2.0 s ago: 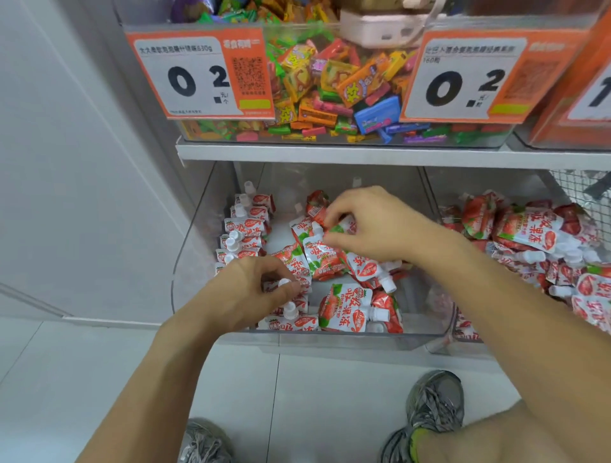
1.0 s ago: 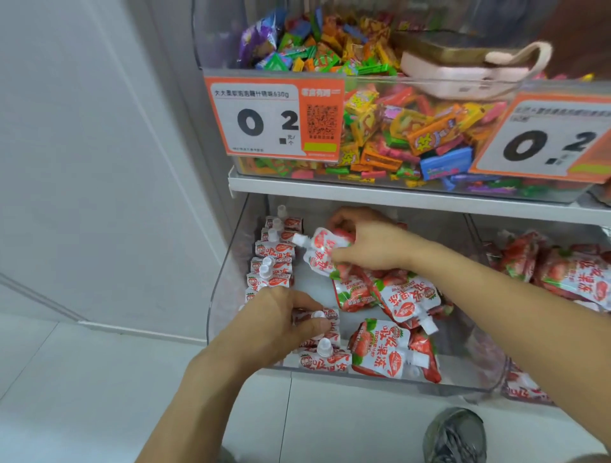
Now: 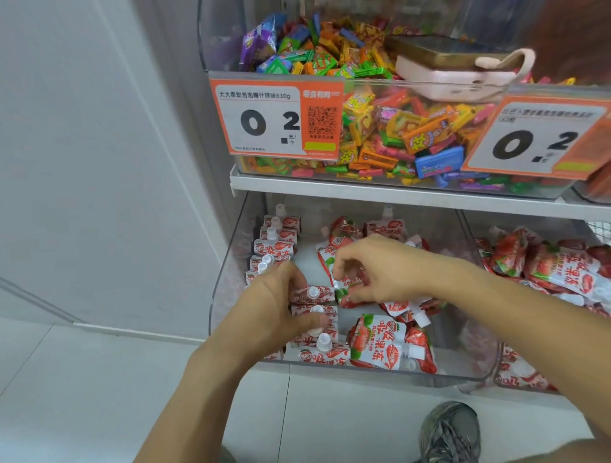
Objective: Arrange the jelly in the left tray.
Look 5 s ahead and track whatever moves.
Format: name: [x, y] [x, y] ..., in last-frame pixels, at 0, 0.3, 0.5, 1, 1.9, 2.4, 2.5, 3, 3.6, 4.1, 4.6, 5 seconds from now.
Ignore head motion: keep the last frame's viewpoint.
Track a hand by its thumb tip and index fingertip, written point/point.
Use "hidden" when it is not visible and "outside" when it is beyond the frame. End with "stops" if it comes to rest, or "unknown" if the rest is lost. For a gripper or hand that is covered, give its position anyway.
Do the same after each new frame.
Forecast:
red and white jelly pouch: [313, 295] [326, 297] [327, 294] [322, 292] [326, 297] stops
red and white jelly pouch: [378, 343] [376, 348] [375, 347] [329, 243] [316, 281] [324, 282] [325, 282] [329, 288] [324, 287] [318, 274] stops
red and white jelly pouch: [329, 256] [329, 256] [329, 256] [329, 256] [329, 256] [329, 256] [329, 256] [329, 256] [335, 257] [316, 245] [318, 266] [316, 247]
red and white jelly pouch: [345, 231] [345, 231] [345, 231] [345, 231] [345, 231] [345, 231] [345, 231] [345, 231] hidden hidden hidden [345, 254]
red and white jelly pouch: hidden [377, 263] [377, 263] hidden hidden [371, 270] [376, 275] [371, 276] [359, 270] stops
left hand: [328, 315]/[306, 283] [328, 293]/[325, 281] [329, 295]/[326, 290] [326, 313]/[313, 288] [353, 342]/[325, 312] [359, 320]/[320, 270] [356, 307]/[317, 257] [351, 291]/[326, 264] [342, 302]/[322, 265] [341, 303]/[322, 270] [341, 308]/[313, 253] [351, 306]/[321, 246]
right hand: [345, 299]/[335, 278] [415, 364]/[366, 341] [412, 348]/[367, 339] [329, 238]/[332, 237] [327, 284]/[312, 274] [361, 279]/[350, 253] [372, 297]/[365, 260] [377, 292]/[354, 265] [337, 263]/[335, 242] [310, 246]/[312, 232] [334, 268]/[307, 260] [335, 278]/[326, 252]

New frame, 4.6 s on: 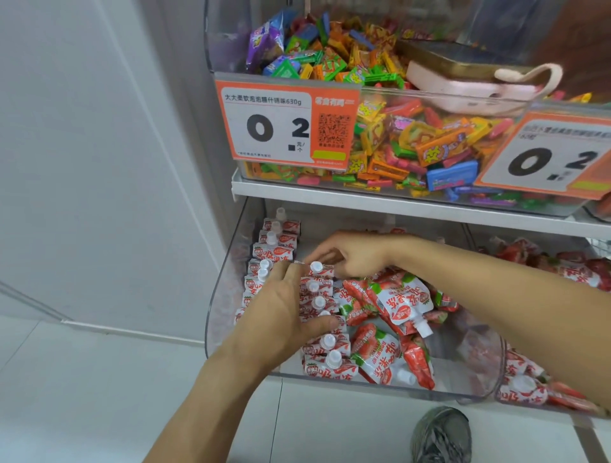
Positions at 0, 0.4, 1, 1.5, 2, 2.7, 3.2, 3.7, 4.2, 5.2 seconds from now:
red and white jelly pouch: [317, 271] [318, 254] [319, 271] [319, 274] [320, 271] hidden hidden hidden hidden hidden
red and white jelly pouch: hidden [346, 259] [337, 247] [315, 234] [315, 254] [315, 255] [315, 258] [316, 256] [318, 256] [322, 282]
red and white jelly pouch: [351, 306] [351, 306] [351, 306] [351, 306] [351, 306] [351, 306] [347, 276] [313, 241] [318, 240] [320, 266]
red and white jelly pouch: [363, 290] [363, 290] [363, 290] [363, 290] [363, 290] [363, 290] [369, 280] [358, 273] stops
left hand: [342, 318]/[314, 260] [352, 316]/[322, 253] [348, 319]/[327, 260] [348, 317]/[326, 258] [348, 318]/[320, 239] [343, 319]/[322, 251] [342, 317]/[321, 253] [345, 317]/[322, 255] [350, 315]/[328, 255] [354, 326]/[323, 275]
right hand: [333, 274]/[306, 265] [334, 285]/[326, 257] [338, 257]/[324, 239] [314, 237]/[324, 231] [328, 252]/[318, 247] [333, 279]/[336, 270] [357, 258]/[360, 257] [318, 246]/[317, 234] [315, 246]/[312, 230] [334, 258]/[329, 224]

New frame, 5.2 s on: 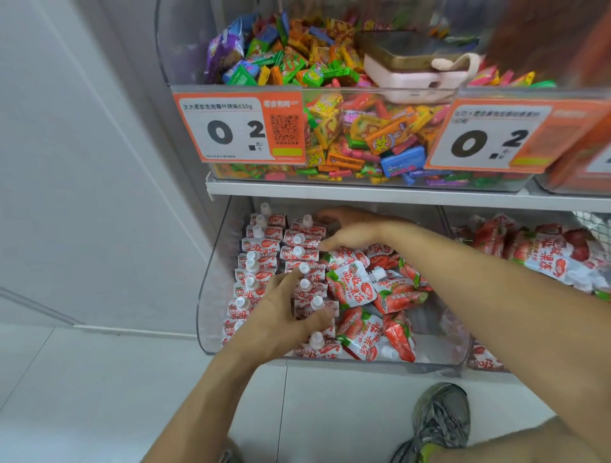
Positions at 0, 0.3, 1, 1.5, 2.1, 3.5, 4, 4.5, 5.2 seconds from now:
red and white jelly pouch: [351, 284] [352, 285] [333, 206] [309, 216] [315, 216] stops
left hand: [334, 308]/[307, 264] [304, 251]/[287, 224] [316, 249]/[312, 222] [320, 280]/[287, 254] [339, 285]/[303, 248] [309, 234]/[309, 231] [312, 212]/[311, 232] [309, 224]/[303, 230] [318, 248]/[303, 261]
right hand: [319, 246]/[313, 215] [341, 287]/[337, 254] [333, 211]/[342, 213] [326, 217]/[310, 198] [323, 251]/[336, 225] [327, 237]/[321, 208] [323, 222]/[322, 224] [339, 246]/[334, 241] [325, 266]/[335, 240]

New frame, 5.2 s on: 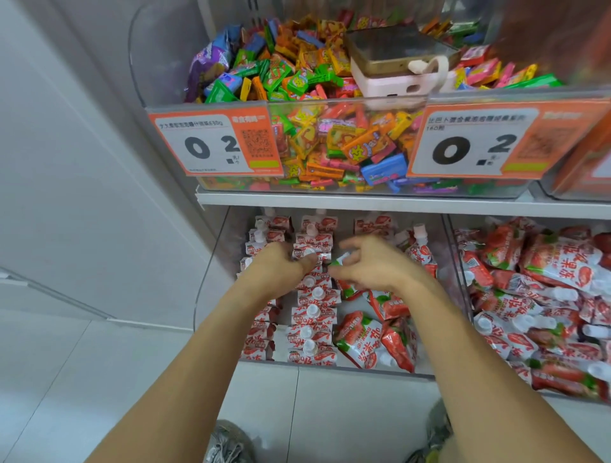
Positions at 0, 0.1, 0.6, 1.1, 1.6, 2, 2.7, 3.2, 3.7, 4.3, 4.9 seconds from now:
red and white jelly pouch: [360, 339] [360, 339] [360, 339] [363, 339] [366, 339] [368, 338] [347, 275] [307, 279] [267, 290] [276, 314] [272, 313]
red and white jelly pouch: [399, 345] [399, 345] [399, 345] [399, 345] [399, 345] [399, 345] [399, 345] [399, 345] [377, 302] [392, 231] [392, 231]
red and white jelly pouch: [389, 305] [389, 305] [389, 305] [389, 305] [389, 305] [389, 305] [389, 305] [389, 305] [389, 305] [389, 305] [370, 340]
left hand: [315, 253]/[300, 266] [320, 260]/[304, 251] [314, 271]/[298, 253] [324, 296]/[315, 265] [319, 299]/[306, 269] [383, 349]/[373, 329] [362, 287]/[333, 276] [303, 276]/[299, 266] [284, 276]/[281, 273] [294, 304]/[291, 300] [292, 298]/[290, 293]
right hand: [322, 272]/[337, 245] [319, 296]/[335, 255] [311, 315]/[326, 269] [309, 360]/[320, 290] [320, 355]/[324, 297] [378, 342]/[374, 322] [363, 323]/[362, 260] [357, 327]/[353, 280] [364, 319]/[374, 292] [360, 350]/[337, 303] [370, 343]/[348, 311]

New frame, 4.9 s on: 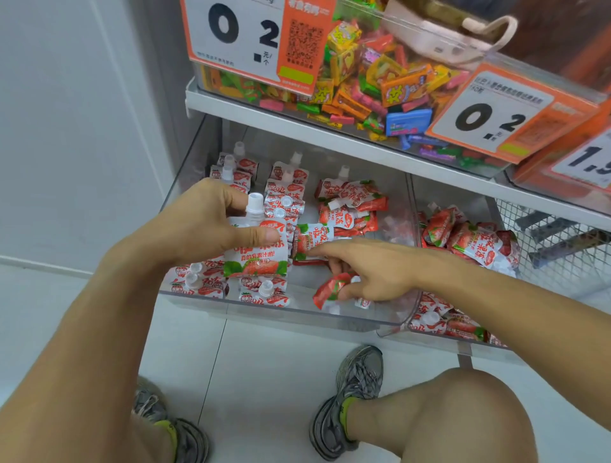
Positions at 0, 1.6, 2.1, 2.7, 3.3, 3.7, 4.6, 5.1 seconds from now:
red and white jelly pouch: [257, 248] [342, 286] [346, 297] [334, 293] stops
red and white jelly pouch: [335, 289] [348, 310] [357, 309] stops
red and white jelly pouch: [313, 242] [313, 242] [313, 242] [313, 242] [313, 242] [328, 233] [314, 247] [318, 249]
red and white jelly pouch: [374, 275] [374, 275] [382, 261] [389, 249] [347, 273] [341, 272] [324, 270] [324, 270]
red and white jelly pouch: hidden hidden hidden [354, 265] [354, 265] [354, 265] [348, 260] [355, 246]
left hand: [284, 236]/[273, 232] [353, 282]/[336, 286] [358, 318]/[351, 296] [351, 310]/[337, 286] [337, 268]/[327, 272] [334, 270]/[322, 276] [324, 269]/[321, 244] [324, 270]/[332, 240]
right hand: [331, 293]/[313, 263] [360, 315]/[364, 304] unknown

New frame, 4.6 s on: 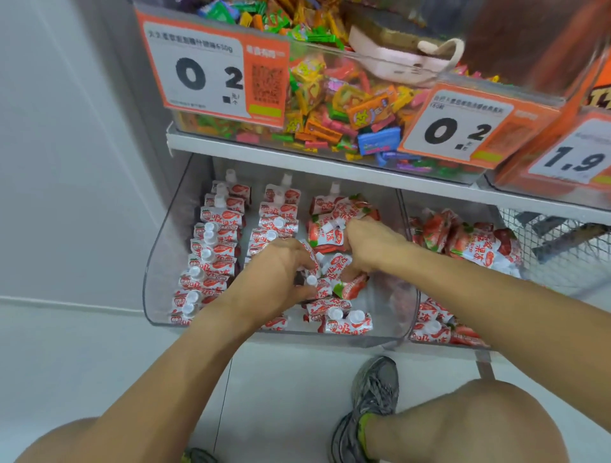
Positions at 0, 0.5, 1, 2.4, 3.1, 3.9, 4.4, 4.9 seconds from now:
red and white jelly pouch: [355, 210] [355, 210] [355, 210] [355, 210] [355, 210] [355, 210] [350, 210] [339, 207]
red and white jelly pouch: [309, 264] [314, 268] [318, 262] [331, 272] stops
red and white jelly pouch: [318, 288] [318, 288] [318, 288] [340, 294] [350, 295] hidden hidden hidden
red and white jelly pouch: [344, 275] [347, 261] [340, 236] [333, 254] stops
left hand: [320, 287]/[316, 261] [320, 288]/[325, 257] [319, 260]/[320, 249] [356, 303]/[333, 277] [352, 294]/[333, 287] [361, 267]/[322, 238] [352, 268]/[321, 237] [353, 268]/[320, 244]
right hand: [344, 285]/[357, 257] [356, 271]/[365, 253] [340, 247]/[344, 229] [350, 337]/[357, 292] [333, 342]/[359, 268] [318, 315]/[342, 258] [368, 237]/[335, 213] [339, 211]/[338, 193]

